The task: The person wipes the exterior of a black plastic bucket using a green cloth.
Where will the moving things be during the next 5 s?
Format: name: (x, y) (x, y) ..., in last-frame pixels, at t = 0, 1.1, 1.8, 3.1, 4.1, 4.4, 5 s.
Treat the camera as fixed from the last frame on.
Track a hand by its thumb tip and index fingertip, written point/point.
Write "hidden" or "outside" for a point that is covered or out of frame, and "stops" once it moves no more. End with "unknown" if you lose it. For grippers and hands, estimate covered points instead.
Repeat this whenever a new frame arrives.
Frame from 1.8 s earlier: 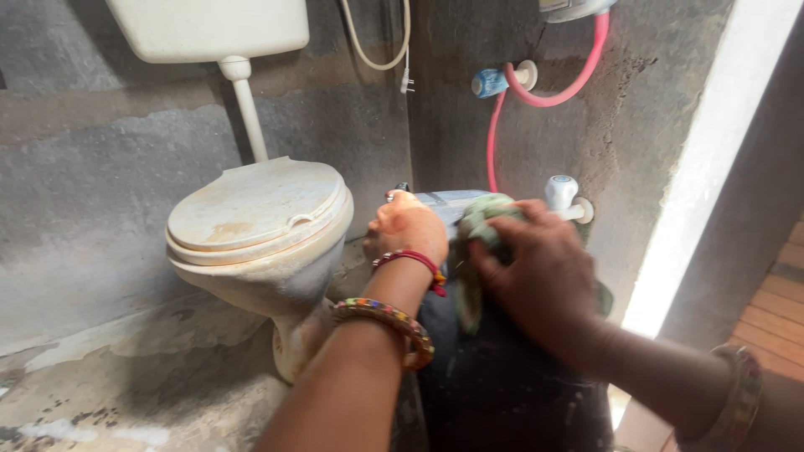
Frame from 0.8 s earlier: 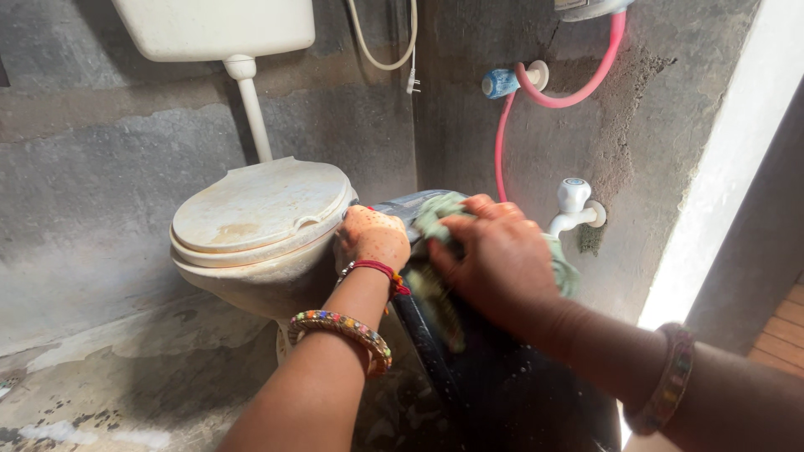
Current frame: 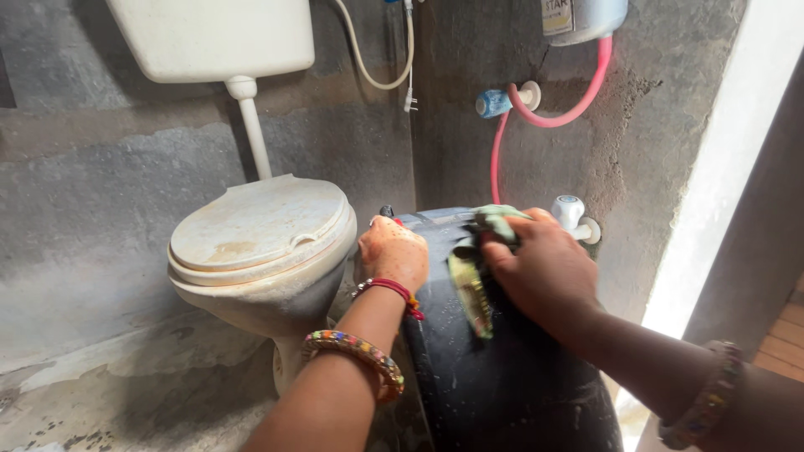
black plastic bucket: (502, 345) (461, 335) (464, 335) (442, 350) stops
green cloth: (490, 236) (480, 282) (500, 257) (496, 260) (472, 253) (435, 276) (446, 249)
left hand: (402, 228)/(393, 235) (384, 231)/(374, 232) (387, 231)/(376, 229) (365, 239)/(360, 233) (358, 241)/(356, 228) (364, 245)/(364, 230) (371, 240)/(365, 229)
right hand: (488, 242)/(498, 237) (464, 326)/(472, 282) (495, 292)/(503, 265) (502, 281)/(501, 274) (481, 273)/(473, 264) (443, 315)/(436, 288) (452, 270)/(451, 265)

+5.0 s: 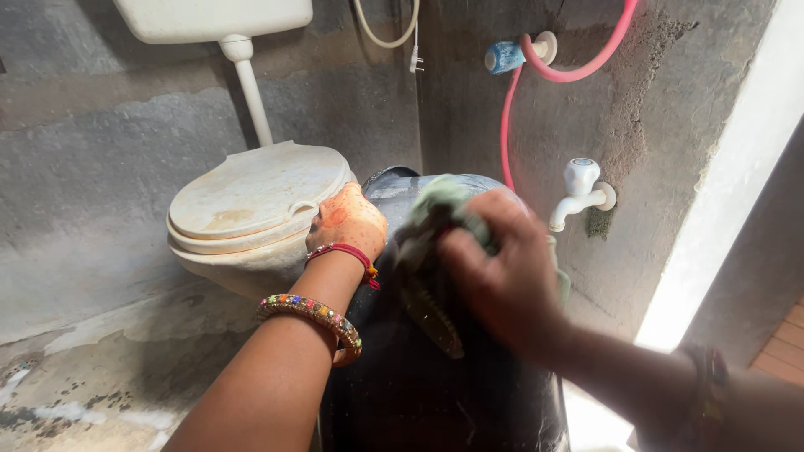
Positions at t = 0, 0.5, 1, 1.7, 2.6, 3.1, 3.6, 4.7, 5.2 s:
black plastic bucket: (440, 333) (464, 333) (470, 335) (489, 328) (481, 321) (483, 327) (472, 318) (489, 317) (476, 332)
green cloth: (446, 220) (482, 203) (441, 215) (466, 208) (476, 205) (456, 192) (452, 235) (476, 190) (450, 245)
left hand: (366, 212)/(360, 200) (370, 215)/(354, 206) (376, 214)/(360, 209) (376, 225)/(369, 220) (386, 190)/(374, 202) (375, 186)/(362, 201) (373, 179)/(363, 198) (372, 189)/(361, 205) (371, 182)/(364, 198)
right hand: (453, 244)/(452, 238) (485, 200)/(486, 193) (441, 250)/(439, 230) (465, 235)/(467, 217) (481, 213)/(489, 199) (448, 221)/(458, 197) (407, 289)/(407, 250) (483, 210)/(495, 198) (445, 325)/(404, 301)

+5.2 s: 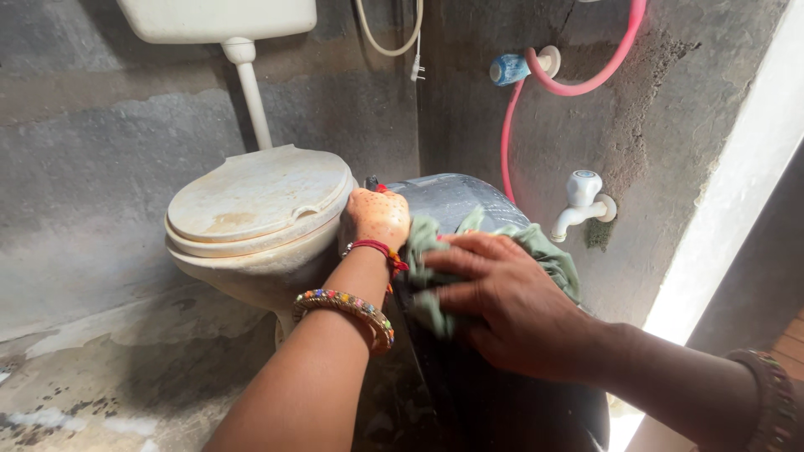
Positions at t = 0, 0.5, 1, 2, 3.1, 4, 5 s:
black plastic bucket: (487, 339) (486, 346) (484, 347) (491, 332) (493, 354) (477, 343) (471, 333)
green cloth: (471, 251) (459, 235) (460, 287) (490, 210) (474, 228) (449, 285) (501, 216)
left hand: (387, 187)/(378, 202) (384, 193)/(377, 205) (381, 208)/(369, 213) (396, 195)/(382, 206) (417, 205)/(394, 203) (391, 194)/(380, 203) (389, 202)/(383, 203)
right hand: (465, 331)/(424, 306) (407, 291)/(395, 254) (480, 341)/(468, 307) (496, 250)/(485, 226) (427, 264)/(440, 241) (463, 343)/(457, 303) (507, 221)/(513, 209)

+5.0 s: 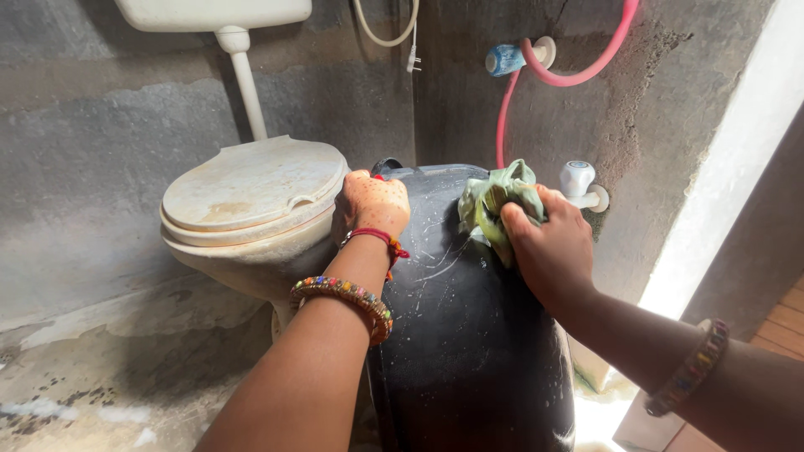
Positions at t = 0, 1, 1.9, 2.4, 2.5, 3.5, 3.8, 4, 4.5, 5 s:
black plastic bucket: (467, 320) (469, 329) (457, 339) (468, 329) (468, 331) (467, 316) (457, 309) (453, 314) (438, 321) (476, 325)
green cloth: (498, 203) (456, 200) (454, 238) (458, 202) (454, 210) (480, 226) (446, 210) (439, 223) (501, 260) (579, 287)
left hand: (387, 190)/(381, 192) (388, 195)/(377, 194) (385, 188)/(382, 185) (389, 193)/(382, 186) (388, 189)/(383, 184) (375, 188)/(367, 187) (370, 188)/(360, 181) (350, 202)/(341, 199) (346, 245)/(336, 271) (362, 193)/(368, 227)
right hand: (504, 208)/(510, 196) (417, 232)/(425, 212) (424, 300)/(410, 273) (451, 222)/(442, 205) (446, 254)/(431, 229) (495, 239)/(485, 217) (440, 250)/(437, 226) (436, 261)/(431, 234) (524, 257)/(519, 249) (593, 255)/(575, 269)

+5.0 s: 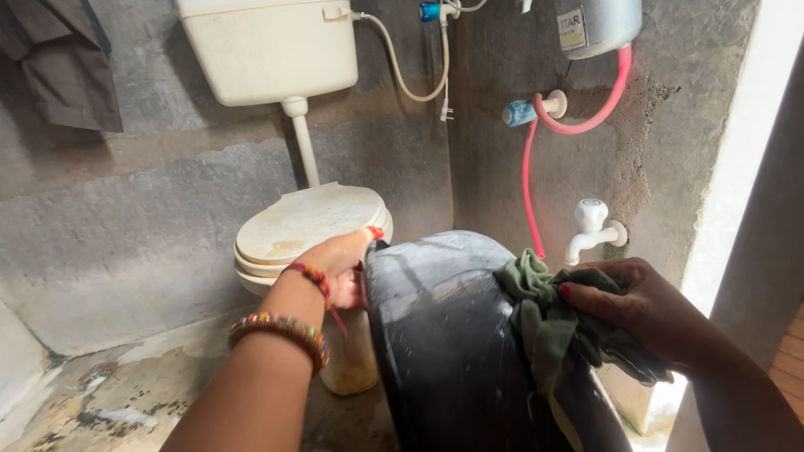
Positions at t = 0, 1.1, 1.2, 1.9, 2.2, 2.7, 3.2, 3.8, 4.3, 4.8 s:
black plastic bucket: (477, 352) (488, 351) (497, 345) (523, 371) (505, 351) (489, 368) (505, 369) (502, 350) (501, 360) (508, 384)
green cloth: (559, 316) (429, 251) (437, 240) (445, 249) (506, 239) (452, 263) (465, 252) (495, 232) (473, 236) (451, 268)
left hand: (377, 234)/(384, 262) (397, 257)/(405, 264) (398, 257)/(404, 266) (411, 256)/(404, 258) (392, 266)/(391, 265) (394, 266)/(388, 262) (403, 248)/(393, 250) (392, 257)/(386, 251) (388, 262)/(383, 255) (399, 247)/(396, 246)
right hand: (568, 288)/(557, 300) (408, 293)/(407, 273) (420, 272)/(425, 253) (434, 282)/(435, 256) (498, 233)/(507, 244) (418, 303)/(420, 274) (409, 275)/(424, 251) (494, 233)/(499, 235) (476, 243)/(474, 230) (402, 296)/(410, 265)

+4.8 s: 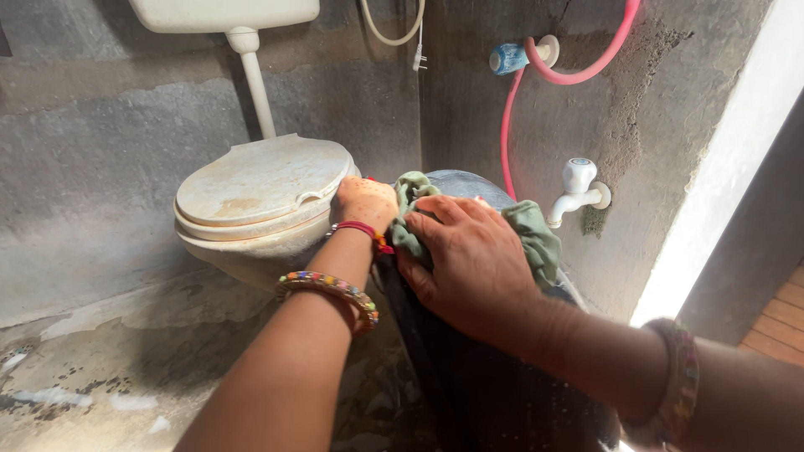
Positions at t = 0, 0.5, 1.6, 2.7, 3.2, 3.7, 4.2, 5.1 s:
black plastic bucket: (496, 345) (495, 316) (507, 313) (483, 321) (478, 333) (492, 323) (494, 313) (486, 307)
green cloth: (459, 223) (504, 192) (455, 185) (458, 250) (454, 219) (436, 191) (442, 183) (486, 177)
left hand: (381, 203)/(377, 203) (383, 195)/(380, 198) (396, 192)/(389, 198) (371, 194)/(371, 196) (377, 197)/(372, 199) (376, 196)/(363, 199) (374, 209)/(368, 205) (370, 185)/(357, 197)
right hand: (402, 256)/(409, 220) (498, 201)/(520, 190) (447, 207)/(444, 189) (443, 339)/(396, 301) (396, 284)/(386, 239) (410, 220)/(418, 194) (436, 216)/(439, 198) (473, 189)/(482, 183)

